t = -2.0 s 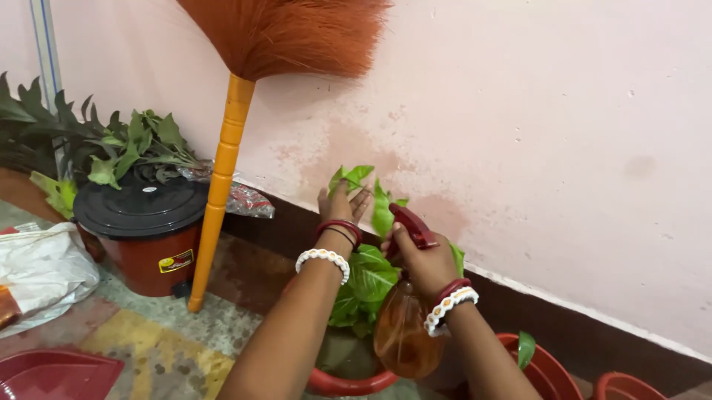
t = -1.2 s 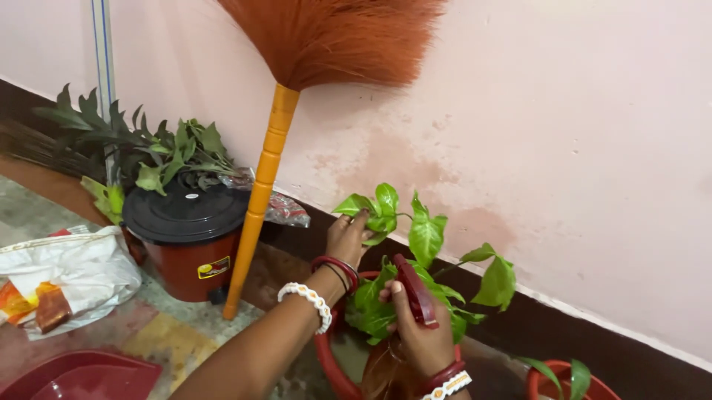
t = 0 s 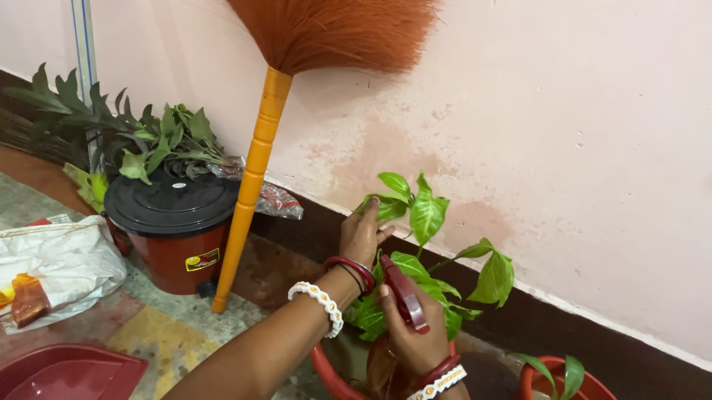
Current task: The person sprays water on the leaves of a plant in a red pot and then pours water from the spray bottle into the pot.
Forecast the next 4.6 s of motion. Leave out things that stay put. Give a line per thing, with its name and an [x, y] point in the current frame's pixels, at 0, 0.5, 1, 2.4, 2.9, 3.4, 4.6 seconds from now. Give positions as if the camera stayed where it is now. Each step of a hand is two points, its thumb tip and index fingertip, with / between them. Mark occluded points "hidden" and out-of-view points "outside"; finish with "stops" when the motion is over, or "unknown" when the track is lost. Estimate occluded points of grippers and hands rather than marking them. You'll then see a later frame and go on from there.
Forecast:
left hand: [375, 203]/[382, 203] [379, 207]/[397, 207] [379, 211]/[397, 211] [402, 224]/[397, 220] [388, 222]/[384, 215] [402, 223]/[397, 220] [389, 217]/[387, 218]
right hand: [383, 292]/[385, 276] [402, 292]/[403, 277] [402, 294]/[406, 279] [394, 286]/[398, 275] [397, 288]/[397, 276] [397, 287]/[401, 272] [389, 283]/[390, 276]

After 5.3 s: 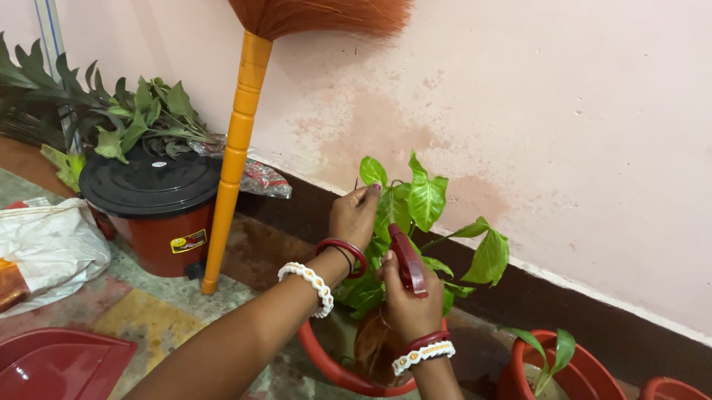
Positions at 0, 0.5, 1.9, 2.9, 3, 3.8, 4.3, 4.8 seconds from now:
amber spray bottle with dark red trigger head: [380, 327] [380, 326] [381, 326] [382, 326] [382, 326] [383, 325] [390, 327] [407, 332]
left hand: [376, 186]/[372, 211] [376, 189]/[369, 196] [377, 195]/[381, 183] [380, 181]/[383, 187] [380, 186]/[382, 188] [389, 190]/[382, 185] [374, 181]/[366, 146] [385, 210]/[413, 184]
right hand: [387, 257]/[388, 249] [384, 256]/[384, 251] [386, 258]/[388, 247] [393, 258]/[386, 262] [397, 259]/[388, 265] [395, 255]/[390, 254] [403, 256]/[397, 249] [421, 257]/[411, 256]

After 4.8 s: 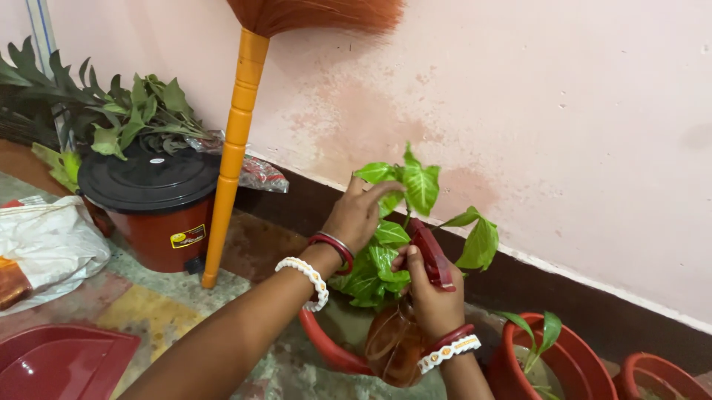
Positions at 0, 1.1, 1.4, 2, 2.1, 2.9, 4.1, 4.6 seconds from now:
amber spray bottle with dark red trigger head: [399, 320] [397, 320] [395, 317] [385, 313] [385, 312] [390, 323] [390, 338] [376, 329]
left hand: [376, 204]/[403, 178] [374, 186]/[376, 183] [360, 183]/[359, 179] [354, 175]/[343, 172] [361, 184]/[346, 180] [368, 185]/[365, 188] [354, 182]/[346, 181] [350, 191]/[354, 192]
right hand: [412, 248]/[403, 248] [385, 248]/[382, 254] [386, 249]/[390, 227] [371, 243]/[371, 231] [371, 241]/[371, 234] [382, 249]/[381, 245] [388, 253]/[382, 257] [366, 247]/[361, 257]

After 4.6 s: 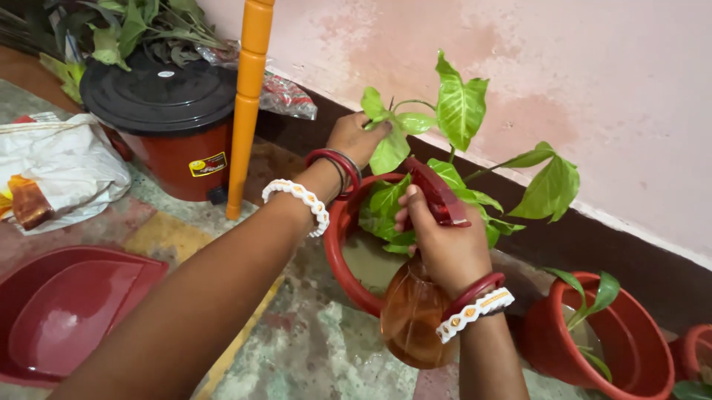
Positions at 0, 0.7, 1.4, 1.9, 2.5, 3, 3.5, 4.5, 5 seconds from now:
amber spray bottle with dark red trigger head: [419, 284] [411, 268] [408, 258] [404, 257] [401, 261] [401, 260] [402, 265] [424, 263] [431, 258]
left hand: [389, 123]/[392, 126] [400, 117]/[402, 105] [389, 115]/[388, 102] [382, 109]/[372, 95] [370, 94]/[375, 90] [369, 93]/[373, 89] [372, 95]/[376, 91] [376, 93]/[383, 94] [377, 93]/[383, 98]
right hand: [412, 188]/[403, 200] [416, 176]/[405, 185] [417, 175]/[408, 183] [404, 174]/[392, 189] [390, 180]/[383, 186] [395, 175]/[389, 182] [404, 175]/[394, 183] [415, 164]/[407, 177] [428, 158]/[420, 169]

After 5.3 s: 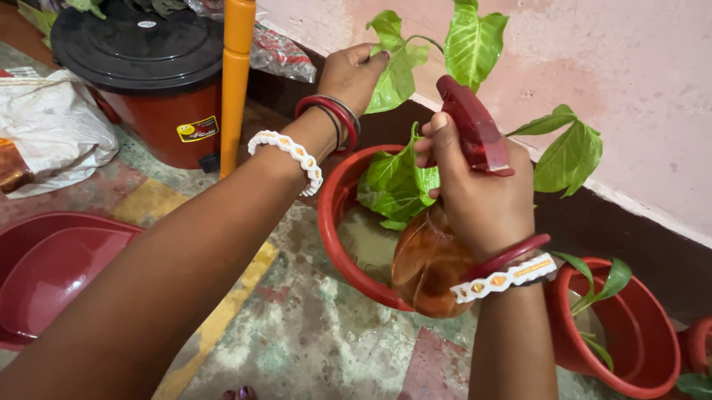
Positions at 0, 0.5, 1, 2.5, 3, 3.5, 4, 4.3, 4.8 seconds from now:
amber spray bottle with dark red trigger head: [434, 236] [443, 231] [473, 233] [472, 229] [469, 229] [469, 234] [455, 243] [452, 244] [452, 237]
right hand: [437, 118]/[427, 132] [443, 116]/[431, 131] [465, 126]/[454, 142] [463, 128]/[452, 144] [463, 128]/[452, 141] [477, 129]/[465, 144] [442, 149]/[433, 167] [431, 151]/[422, 162] [447, 137]/[438, 146]

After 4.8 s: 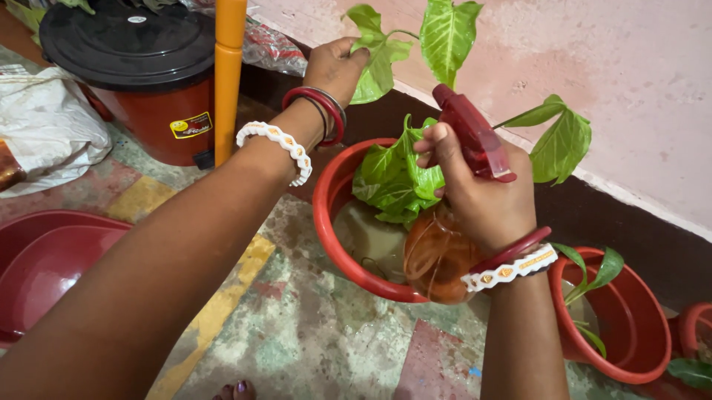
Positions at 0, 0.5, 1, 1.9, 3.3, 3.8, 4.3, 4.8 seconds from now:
amber spray bottle with dark red trigger head: [442, 229] [441, 230] [445, 243] [505, 274] [492, 282] [489, 280] [491, 276] [517, 293]
left hand: [366, 50]/[374, 50] [365, 49]/[374, 47] [362, 52]/[366, 43] [436, 135]/[429, 144] [424, 129]/[426, 137] [432, 115]/[428, 119] [429, 115]/[427, 123] [433, 118]/[429, 128]
right hand: [435, 129]/[427, 139] [441, 135]/[430, 144] [435, 155]/[427, 160] [483, 182]/[474, 191] [478, 191]/[468, 197] [478, 193]/[469, 197] [481, 191]/[474, 191] [493, 202]/[484, 204]

